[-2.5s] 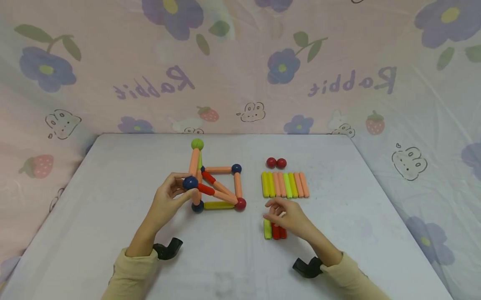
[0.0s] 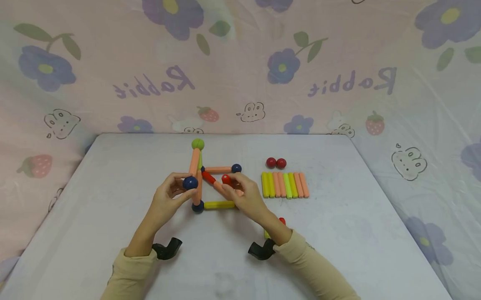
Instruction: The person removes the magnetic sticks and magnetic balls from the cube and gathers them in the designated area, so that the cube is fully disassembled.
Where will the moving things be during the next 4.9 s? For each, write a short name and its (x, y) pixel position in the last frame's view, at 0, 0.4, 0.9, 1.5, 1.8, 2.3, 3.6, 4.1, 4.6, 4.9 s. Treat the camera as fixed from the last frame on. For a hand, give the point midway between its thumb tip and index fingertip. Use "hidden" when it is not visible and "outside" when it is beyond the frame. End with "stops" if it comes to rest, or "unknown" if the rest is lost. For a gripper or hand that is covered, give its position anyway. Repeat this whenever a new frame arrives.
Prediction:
short red magnetic stick: (228, 181) (233, 175) (258, 182) (288, 213) (291, 225) stops
right hand: (223, 184) (230, 179) (257, 183) (286, 211) (290, 223) (289, 221) (235, 200) (235, 202) (237, 201) (239, 199)

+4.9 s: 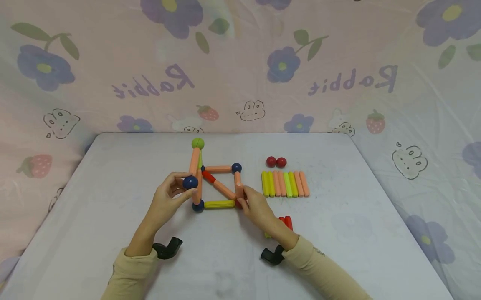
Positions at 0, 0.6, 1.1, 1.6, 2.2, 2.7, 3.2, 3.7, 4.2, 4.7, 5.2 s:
long pink magnetic stick: (240, 193) (253, 185) (280, 184) (301, 181) (312, 180) (310, 182) stops
right hand: (239, 199) (251, 191) (280, 189) (303, 186) (315, 186) (314, 187) (314, 188) (289, 189) (234, 196) (198, 192) (189, 185)

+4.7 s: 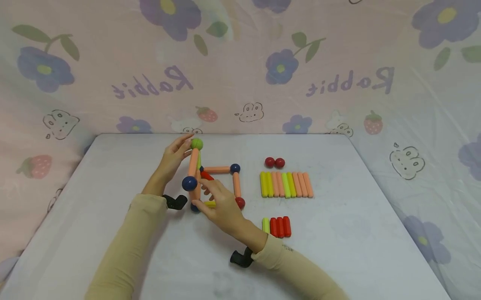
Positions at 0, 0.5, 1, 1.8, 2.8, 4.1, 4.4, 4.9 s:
magnetic stick-and-ball cube frame: (210, 178) (208, 177) (208, 176) (210, 182) (225, 187) stops
dark blue magnetic ball: (189, 183) (188, 184) (195, 186) (223, 182) (249, 184) (265, 182) (273, 177) (290, 163)
long pink magnetic stick: (193, 163) (193, 162) (192, 165) (201, 171) (223, 182) stops
long pink magnetic stick: (194, 196) (192, 196) (196, 199) (222, 197) (247, 197) stops
left hand: (193, 136) (197, 138) (187, 142) (183, 159) (203, 178) (202, 183) stops
right hand: (197, 193) (188, 185) (195, 187) (223, 182) (247, 184) (258, 184) (271, 177) (290, 162)

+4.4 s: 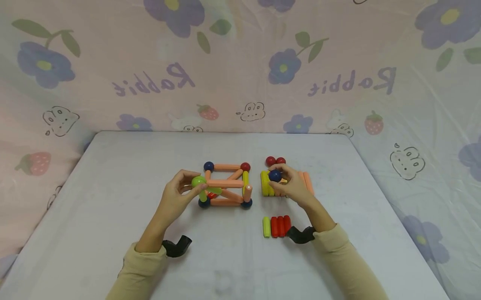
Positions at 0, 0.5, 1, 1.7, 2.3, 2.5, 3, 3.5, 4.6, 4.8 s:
dark blue magnetic ball: (275, 176) (292, 162) stops
long pink magnetic stick: (225, 183) (225, 183) (225, 183) (225, 183) (225, 183) (223, 183) (219, 182) (219, 182) (288, 179) (302, 178)
right hand: (272, 177) (291, 161) (292, 160) (294, 155) (246, 173) (223, 184) (213, 188) (218, 187) (286, 176) (302, 174)

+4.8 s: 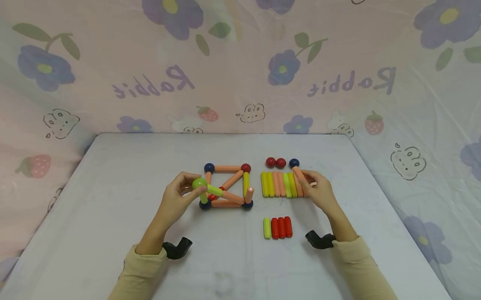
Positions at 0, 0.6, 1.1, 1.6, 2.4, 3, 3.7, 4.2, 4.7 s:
long pink magnetic stick: (302, 179) (316, 183) stops
long pink magnetic stick: (250, 195) (250, 195) (250, 195) (250, 195) (250, 195) (251, 194) (261, 191) (282, 187) (302, 182)
right hand: (302, 175) (318, 179) (319, 182) (308, 184) (249, 201) (250, 200) (260, 194) (282, 188) (304, 181)

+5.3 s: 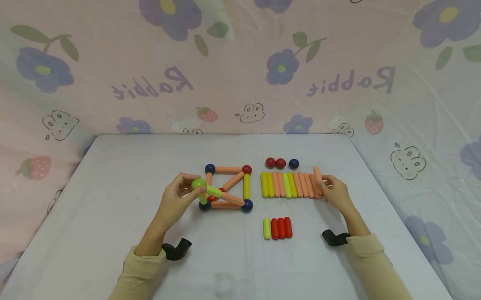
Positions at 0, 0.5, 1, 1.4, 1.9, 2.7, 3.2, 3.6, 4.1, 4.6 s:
right hand: (322, 180) (324, 184) (324, 185) (318, 183) (276, 191) (215, 195) stops

